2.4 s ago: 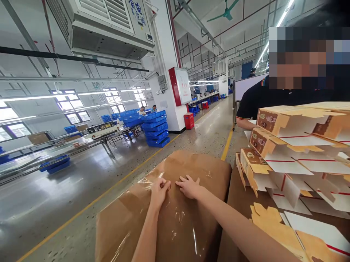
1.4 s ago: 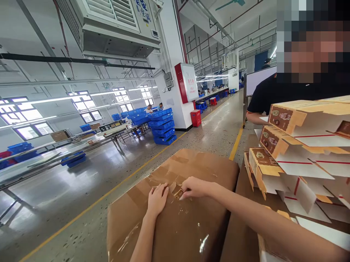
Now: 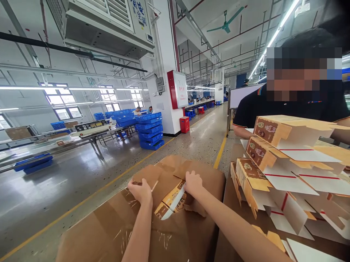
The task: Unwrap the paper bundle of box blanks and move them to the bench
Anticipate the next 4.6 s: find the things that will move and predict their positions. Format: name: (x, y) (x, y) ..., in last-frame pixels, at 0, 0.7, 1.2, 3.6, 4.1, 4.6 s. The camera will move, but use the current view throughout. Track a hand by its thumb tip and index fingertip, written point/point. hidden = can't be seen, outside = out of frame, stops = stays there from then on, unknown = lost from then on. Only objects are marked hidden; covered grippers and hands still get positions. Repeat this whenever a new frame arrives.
brown paper bundle wrapper: (159, 218) (157, 210) (158, 212) (151, 224) (150, 232) (146, 236)
left hand: (144, 177)/(137, 175) (173, 180)/(173, 176) (167, 176)/(169, 170) (103, 185)/(107, 189) (158, 211)/(162, 211) (167, 219)/(163, 230)

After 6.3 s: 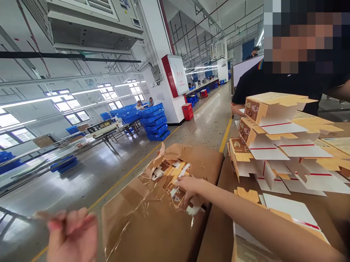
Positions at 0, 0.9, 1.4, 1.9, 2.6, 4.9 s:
brown paper bundle wrapper: (161, 211) (169, 195) (167, 184) (164, 184) (156, 187) (156, 190)
right hand: (181, 200)/(176, 189) (152, 187)/(156, 183) (146, 183)/(151, 183) (148, 184)/(150, 182) (163, 196)/(168, 190) (194, 208)/(198, 205)

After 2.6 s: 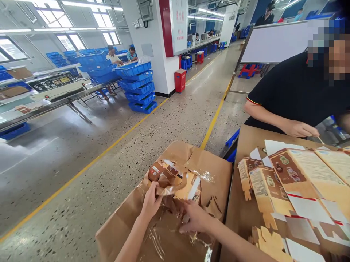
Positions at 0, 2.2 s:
left hand: (161, 193)/(160, 190) (175, 232)/(177, 233)
right hand: (178, 230)/(180, 216) (209, 237)/(212, 232)

